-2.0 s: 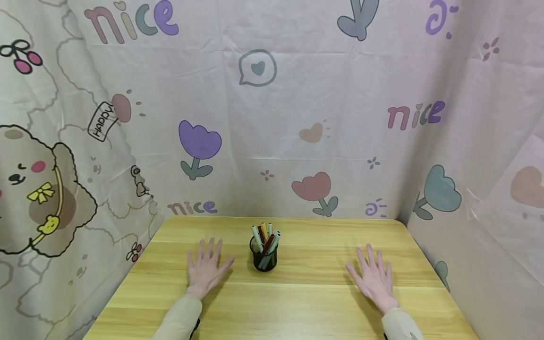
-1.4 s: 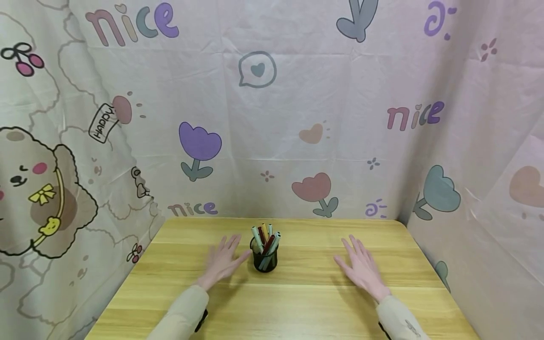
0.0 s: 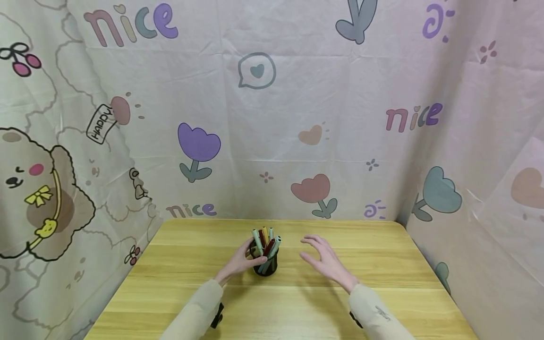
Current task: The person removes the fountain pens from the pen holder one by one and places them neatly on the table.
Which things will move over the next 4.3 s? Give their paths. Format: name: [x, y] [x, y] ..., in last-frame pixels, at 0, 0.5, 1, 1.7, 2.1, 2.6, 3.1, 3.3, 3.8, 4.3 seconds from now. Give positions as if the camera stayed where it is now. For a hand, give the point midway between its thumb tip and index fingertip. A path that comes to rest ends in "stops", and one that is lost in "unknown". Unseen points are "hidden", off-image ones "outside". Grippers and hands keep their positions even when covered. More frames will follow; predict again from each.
dark red fountain pen: [269, 251] [268, 257] [268, 258] [268, 260] [270, 257] [276, 249] [286, 242] [291, 238] [305, 243] [310, 258]
right hand: [296, 250] [275, 251] [267, 253] [266, 256] [270, 249] [281, 240] [296, 235] [302, 233] [318, 233] [312, 243]

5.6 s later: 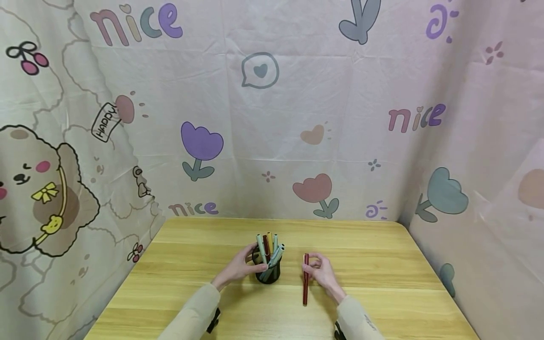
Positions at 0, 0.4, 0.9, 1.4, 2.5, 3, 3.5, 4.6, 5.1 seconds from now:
right hand: [299, 266] [297, 269] [295, 272] [295, 271] [295, 271] [297, 268] [294, 264] [278, 253] [274, 252]

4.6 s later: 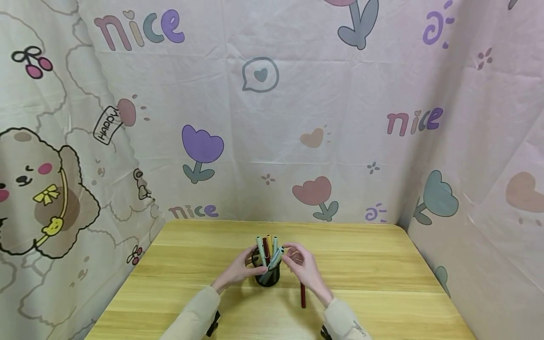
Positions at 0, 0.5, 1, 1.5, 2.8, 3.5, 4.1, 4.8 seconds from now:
mint green fountain pen: [273, 263] [273, 264] [273, 264] [273, 264] [280, 257] [289, 249] [300, 250] [308, 260]
right hand: [277, 255] [274, 255] [271, 257] [272, 260] [285, 248] [296, 243] [305, 242] [303, 254]

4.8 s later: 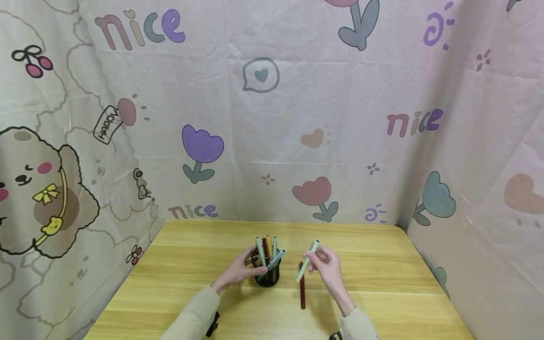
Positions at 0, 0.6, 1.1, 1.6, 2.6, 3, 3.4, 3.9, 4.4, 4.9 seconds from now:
mint green fountain pen: [308, 261] [311, 271] [315, 277] [314, 281] [312, 283] stops
right hand: [302, 254] [305, 263] [308, 266] [307, 272] [304, 274] stops

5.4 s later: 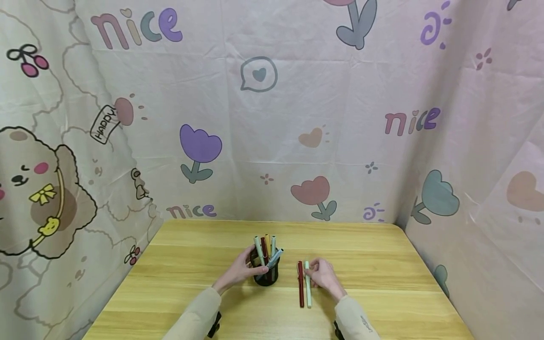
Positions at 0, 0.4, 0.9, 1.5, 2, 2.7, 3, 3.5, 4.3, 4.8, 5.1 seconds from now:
light blue fountain pen: [272, 263] [272, 263] [272, 262] [272, 262] [275, 259] [282, 256] [286, 254] [296, 250] [308, 251] [317, 257] [317, 260]
right hand: [302, 271] [283, 258] [271, 257] [270, 259] [276, 255] [285, 252] [291, 249] [301, 246] [316, 247] [325, 250] [321, 255]

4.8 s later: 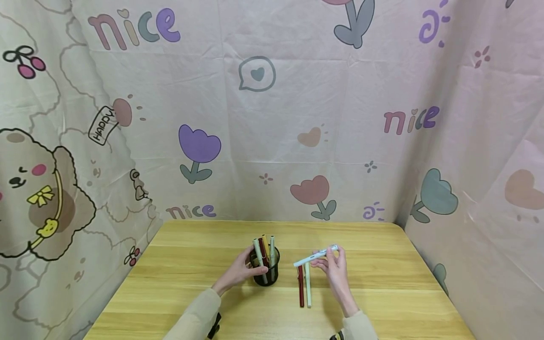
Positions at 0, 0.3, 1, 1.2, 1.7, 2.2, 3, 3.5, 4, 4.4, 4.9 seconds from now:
light blue fountain pen: [316, 256] [317, 259] [324, 266] [324, 269] [321, 274] [320, 278] [319, 282] stops
right hand: [324, 250] [321, 254] [320, 257] [320, 259] [316, 263] [313, 269] [311, 275] stops

